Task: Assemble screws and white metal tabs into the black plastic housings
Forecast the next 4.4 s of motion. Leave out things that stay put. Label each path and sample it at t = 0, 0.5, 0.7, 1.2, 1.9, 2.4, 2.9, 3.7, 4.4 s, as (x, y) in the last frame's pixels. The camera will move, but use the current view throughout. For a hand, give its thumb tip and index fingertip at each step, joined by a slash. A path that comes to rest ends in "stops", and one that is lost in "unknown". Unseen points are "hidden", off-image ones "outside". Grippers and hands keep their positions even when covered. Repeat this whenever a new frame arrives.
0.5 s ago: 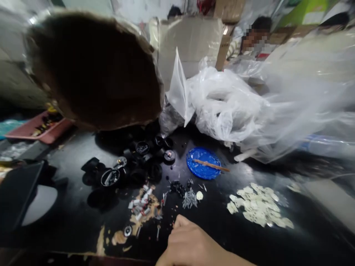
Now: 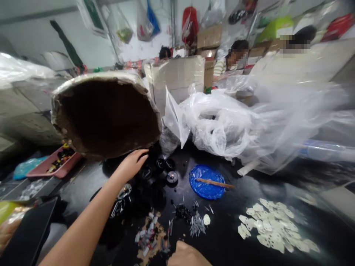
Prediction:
black round plastic housing: hidden (145, 165) (140, 174) (150, 197) (182, 265) outside outside outside (150, 260)
small dark-handled screwdriver: hidden hidden outside outside (203, 263) (165, 244) (181, 247) (174, 234) (189, 248)
left hand: (146, 161)/(146, 155) (148, 168)/(146, 161) (144, 173)/(142, 165) (166, 205)/(165, 189) outside/(178, 254) outside/(128, 264) outside/(147, 254) (148, 265)/(146, 253) (152, 259)/(154, 248)

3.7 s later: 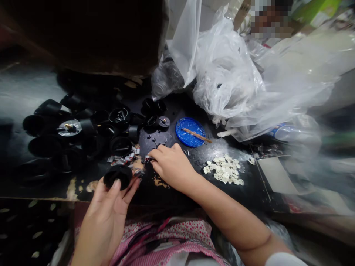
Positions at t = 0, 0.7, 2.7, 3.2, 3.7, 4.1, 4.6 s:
black round plastic housing: (118, 177) (123, 172) hidden hidden hidden (161, 165) (159, 175)
small dark-handled screwdriver: (150, 160) (167, 168) (204, 135) (198, 136) (203, 135) (197, 154) (192, 166)
left hand: (120, 176)/(119, 168) (126, 172)/(129, 165) unknown
right hand: (152, 161)/(150, 159) (153, 171)/(153, 169) (203, 138)/(203, 138) (193, 138)/(195, 139) (193, 136)/(195, 138) (181, 155)/(183, 157) (176, 173)/(175, 167)

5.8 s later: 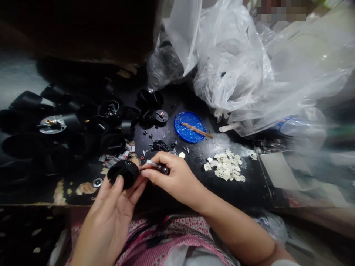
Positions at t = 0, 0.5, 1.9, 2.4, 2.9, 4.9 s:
black round plastic housing: (123, 174) (135, 182) (130, 186) (123, 183) (115, 180) hidden
small dark-handled screwdriver: (159, 167) (172, 178) (154, 185) (162, 204) (139, 151) (216, 165)
left hand: (121, 171)/(126, 160) (135, 176)/(134, 166) (128, 180)/(127, 172) unknown
right hand: (141, 172)/(144, 171) (151, 180)/(148, 177) (158, 197)/(147, 184) (162, 203)/(155, 210) (144, 151)/(145, 150) (206, 164)/(206, 165)

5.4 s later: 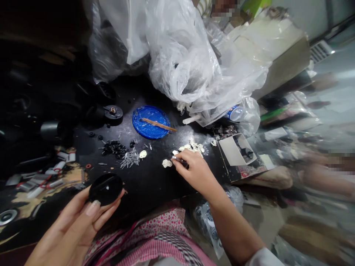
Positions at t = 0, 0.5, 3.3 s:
small dark-handled screwdriver: (181, 162) (138, 191) (51, 185)
white metal tab: (173, 158) (120, 191) hidden
right hand: (173, 161)/(173, 163) (125, 197)/(123, 194) (43, 193)/(60, 185)

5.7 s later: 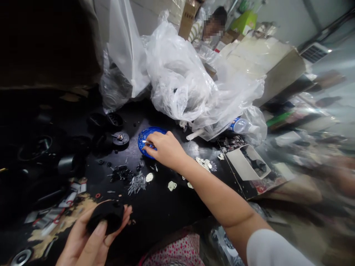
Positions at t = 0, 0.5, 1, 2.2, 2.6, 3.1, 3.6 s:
black round plastic housing: hidden hidden hidden hidden (112, 252) (100, 239) (85, 226)
small dark-handled screwdriver: (150, 144) (150, 141) (148, 143) (141, 199) (146, 217) (131, 183) (126, 209)
right hand: (145, 145)/(148, 144) (144, 143)/(147, 144) (145, 144)/(147, 145) (115, 214)/(121, 209) (120, 248)/(124, 241) (125, 189)/(128, 184) (110, 221)/(116, 213)

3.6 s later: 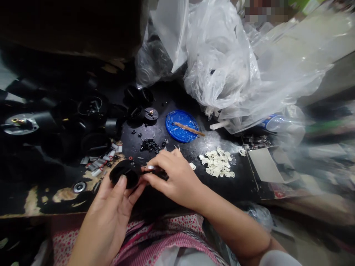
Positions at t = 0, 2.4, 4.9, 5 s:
black round plastic housing: (125, 174) (117, 186) hidden (150, 176)
small dark-handled screwdriver: (156, 171) (143, 156) (211, 168) (193, 178)
white metal tab: (192, 166) (192, 166) (196, 168) (176, 178)
left hand: (126, 171)/(125, 158) (117, 184)/(111, 171) unknown
right hand: (143, 176)/(147, 172) (145, 159)/(144, 158) (197, 169)/(198, 170) (183, 176)/(181, 176)

